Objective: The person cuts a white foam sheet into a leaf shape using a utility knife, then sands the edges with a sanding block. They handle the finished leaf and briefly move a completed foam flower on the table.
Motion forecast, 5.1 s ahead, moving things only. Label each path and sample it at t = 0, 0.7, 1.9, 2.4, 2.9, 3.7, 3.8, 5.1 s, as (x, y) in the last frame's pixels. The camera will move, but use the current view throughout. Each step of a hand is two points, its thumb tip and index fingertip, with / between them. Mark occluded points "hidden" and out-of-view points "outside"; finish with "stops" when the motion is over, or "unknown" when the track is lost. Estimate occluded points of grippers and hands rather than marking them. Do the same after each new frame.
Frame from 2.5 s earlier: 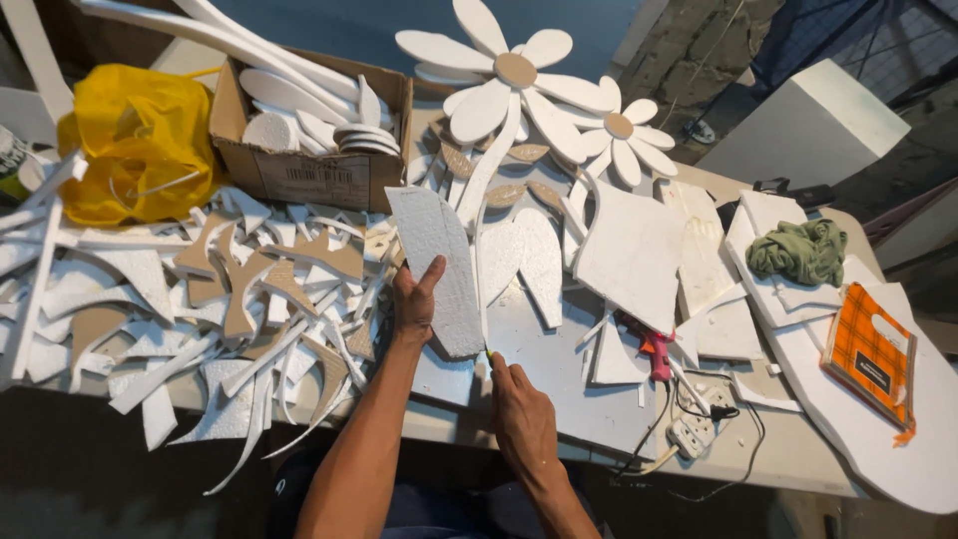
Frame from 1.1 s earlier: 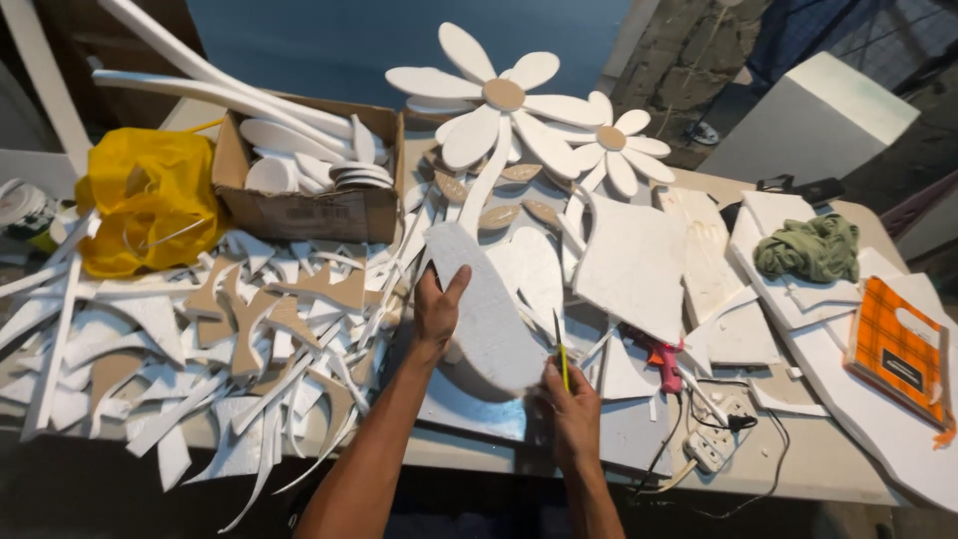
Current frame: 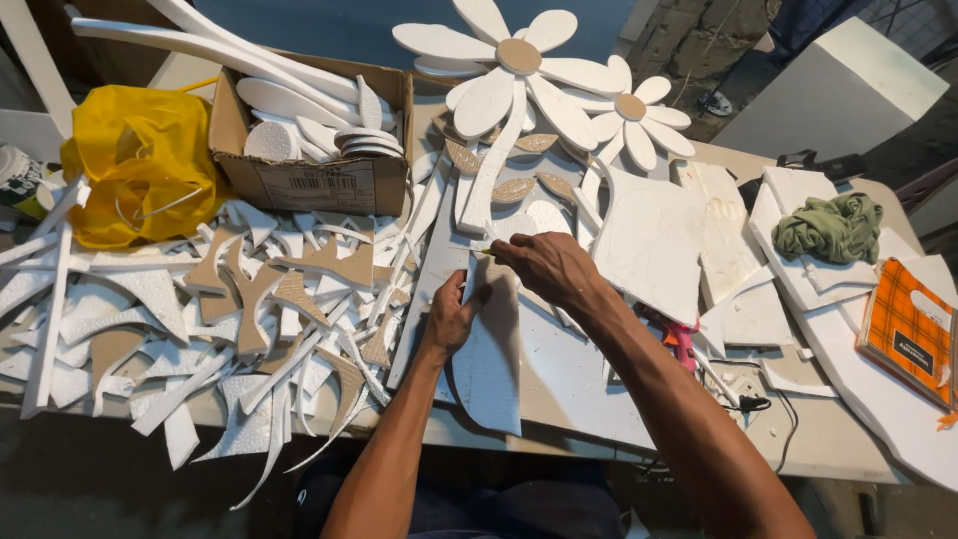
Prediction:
white foam leaf piece: (486, 352) (507, 344) (495, 339) (485, 334) (485, 340) (483, 337) (483, 334) (484, 316)
yellow utility knife: (486, 252) (534, 249) (510, 248) (484, 247) (482, 254) stops
left hand: (493, 289)/(490, 279) (527, 293)/(525, 282) (471, 275)/(474, 266) (470, 278)/(472, 285) stops
right hand: (515, 257)/(494, 250) (566, 265)/(544, 249) (526, 268)/(518, 252) (500, 264)/(489, 257) (498, 268)/(490, 265) stops

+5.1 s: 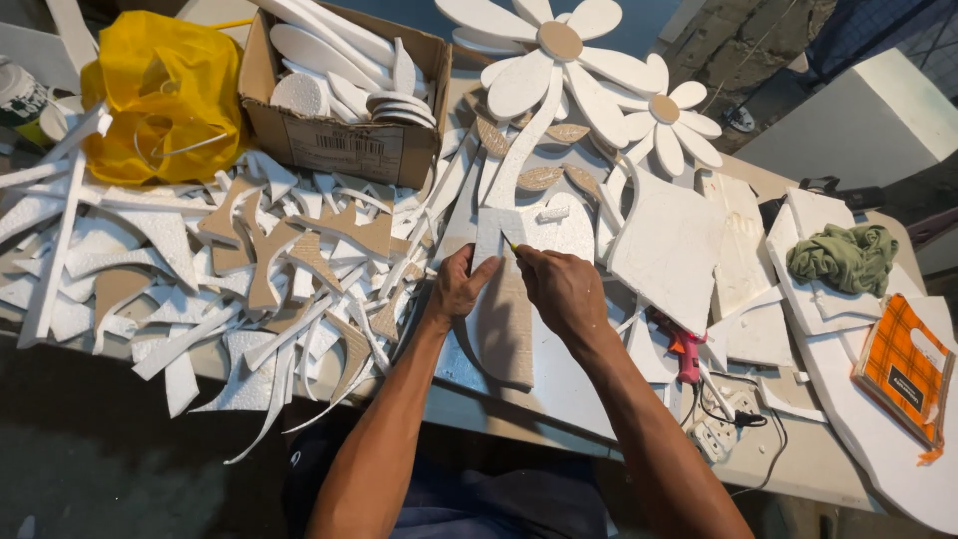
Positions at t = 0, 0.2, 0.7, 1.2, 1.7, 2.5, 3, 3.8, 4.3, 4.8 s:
white foam leaf piece: (501, 304) (502, 304) (501, 304) (498, 301) (494, 285) (491, 279) (488, 273) (480, 272) (475, 236) (458, 224)
yellow utility knife: (509, 244) (511, 247) (509, 252) (516, 265) (517, 252) (523, 280) (524, 297) (516, 305) (525, 288) (512, 277)
left hand: (496, 259)/(492, 265) (495, 259)/(484, 273) (494, 258)/(482, 274) (496, 257)/(489, 269) (505, 261)/(492, 262) (500, 257)/(488, 261) (488, 262)/(479, 263) (486, 256)/(476, 258) (486, 251)/(469, 231) (484, 253)/(439, 218)
right hand: (529, 259)/(517, 256) (534, 267)/(519, 259) (534, 267)/(517, 265) (537, 281)/(525, 281) (534, 272)/(523, 269) (540, 303)/(533, 308) (535, 320)/(528, 320) (524, 324)/(520, 316) (531, 308)/(526, 294) (520, 294)/(513, 293)

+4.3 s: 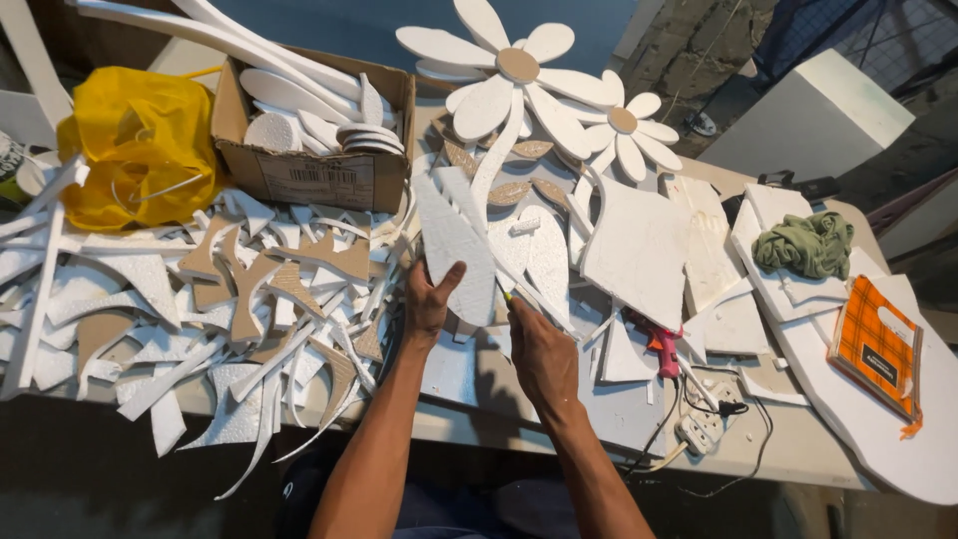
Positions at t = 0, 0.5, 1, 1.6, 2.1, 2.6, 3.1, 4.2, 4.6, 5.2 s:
white foam leaf piece: (455, 252) (438, 241) (439, 243) (436, 242) (443, 243) (426, 254) (426, 254) (411, 254) (420, 248) (515, 273)
yellow utility knife: (506, 296) (493, 288) (492, 296) (489, 325) (507, 320) (510, 302) (507, 303) (483, 321) (554, 302) (552, 327)
left hand: (466, 265)/(449, 247) (465, 267)/(420, 237) (461, 267)/(421, 240) (456, 261)/(419, 235) (459, 282)/(450, 282) (454, 289)/(443, 284) (453, 289)/(445, 286) (447, 292)/(433, 283) (457, 255)/(454, 273) (521, 329)/(514, 306)
right hand: (514, 315)/(508, 302) (502, 303)/(496, 303) (497, 316)/(493, 310) (494, 352)/(492, 343) (515, 340)/(514, 326) (521, 320)/(514, 305) (517, 320)/(510, 311) (495, 339)/(489, 336) (562, 326)/(560, 314) (585, 272)/(584, 265)

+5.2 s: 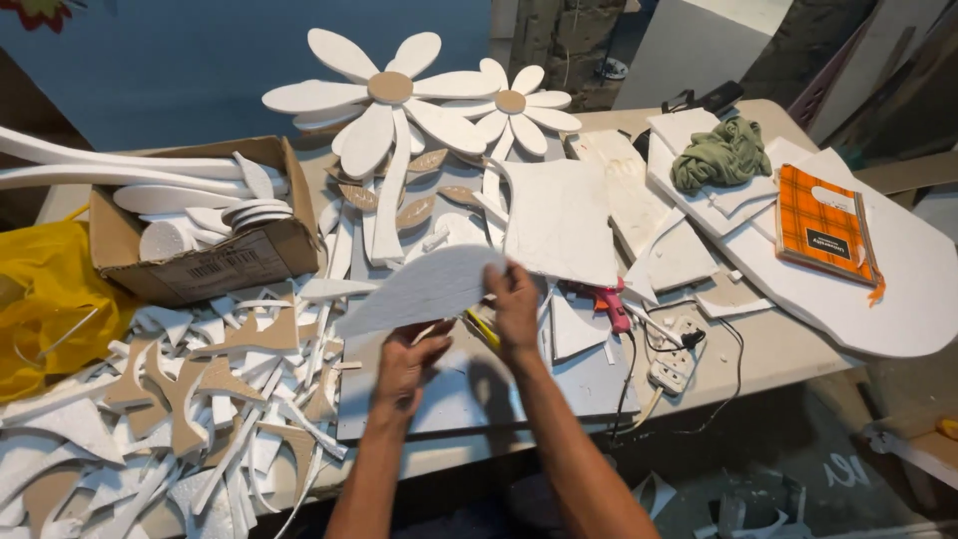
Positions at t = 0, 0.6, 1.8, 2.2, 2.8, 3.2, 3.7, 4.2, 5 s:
white foam leaf piece: (427, 287) (373, 333) (385, 339) (386, 342) (379, 348) (370, 352) (389, 352) (393, 347) (490, 333)
yellow utility knife: (482, 325) (470, 312) hidden (437, 306) (536, 282) stops
squarish white foam sheet: (560, 220) (560, 220) (560, 220) (560, 220) (560, 220) (560, 220) (560, 220) (560, 220) (609, 167)
white foam petal: (461, 234) (461, 234) (461, 234) (461, 234) (461, 234) (461, 234) (480, 240) (456, 254) hidden
left hand: (451, 339)/(442, 317) (358, 307)/(354, 298) (373, 325)/(356, 303) (375, 329)/(355, 306) (364, 331)/(352, 305) (364, 330)/(337, 306) (373, 335)/(381, 324) (379, 330)/(384, 319) (485, 313)/(491, 307)
right hand: (488, 263)/(491, 256) (474, 336)/(479, 286) (431, 295)/(477, 264) (462, 338)/(462, 324) (455, 318)/(456, 289) (433, 319)/(426, 313) (477, 288)/(496, 281) (556, 252)/(558, 253) (607, 226)/(620, 205)

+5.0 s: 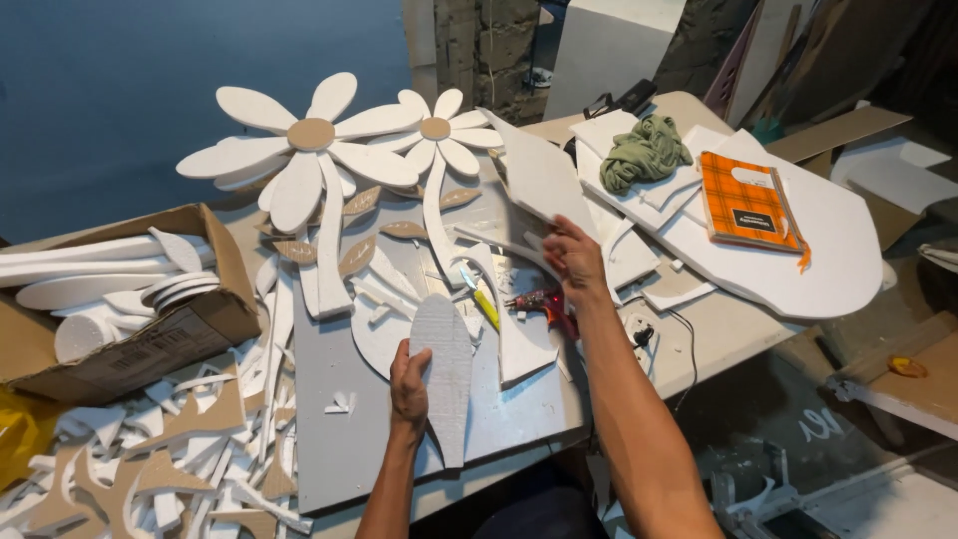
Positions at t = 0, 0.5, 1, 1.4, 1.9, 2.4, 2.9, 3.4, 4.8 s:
white foam leaf piece: (443, 371) (443, 374) (445, 373) (406, 361) (363, 383) (362, 374) (369, 383) (370, 378) (363, 385)
dark sanding block: hidden hidden hidden (579, 259) (651, 223) (513, 280) (370, 317) (373, 296) (343, 318)
squarish white foam sheet: (539, 183) (524, 201) stops
left hand: (434, 352)/(440, 345) (425, 351)/(434, 347) (424, 350)/(433, 345) (385, 335)/(384, 315) (348, 363)/(349, 349) (344, 348)/(339, 328) (363, 356)/(348, 343) (362, 356)/(347, 346) (344, 360)/(332, 349)
right hand: (545, 242)/(555, 219) (586, 282)/(568, 271) (579, 267)/(582, 270) (604, 255)/(608, 254) (668, 215)/(665, 216) (504, 283)/(503, 272) (351, 330)/(345, 335) (375, 307)/(357, 296) (337, 327)/(340, 304)

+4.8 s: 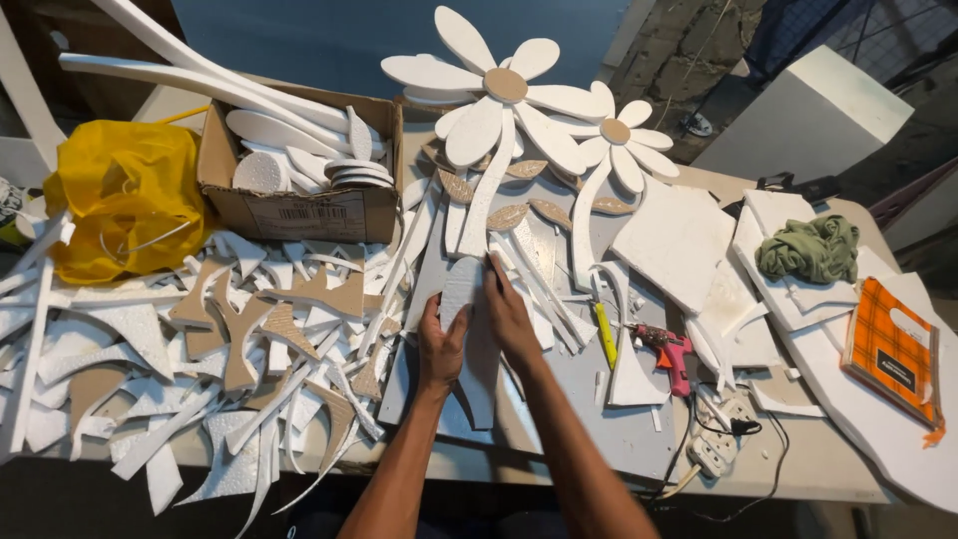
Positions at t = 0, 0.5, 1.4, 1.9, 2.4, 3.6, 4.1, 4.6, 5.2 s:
white foam leaf piece: (473, 337) (478, 339) (490, 309) (539, 320) (507, 312) (453, 303) (429, 303) (434, 301) (534, 305)
dark sanding block: (493, 269) (499, 272) (540, 292) (430, 298) (605, 329) (528, 290) (519, 298) (516, 289) (595, 250)
left hand: (468, 306)/(459, 290) (479, 310)/(471, 291) (472, 327)/(470, 320) (487, 320)/(482, 329) (476, 306)/(470, 324) (488, 311)/(484, 312) (467, 301)/(459, 297) (474, 291)/(472, 295) (471, 305)/(490, 296)
right hand: (488, 275)/(491, 255) (492, 269)/(498, 257) (540, 300)/(524, 278) (442, 317)/(413, 287) (603, 339)/(590, 317) (523, 305)/(518, 270) (517, 297)/(523, 279) (511, 287)/(520, 269) (568, 252)/(576, 231)

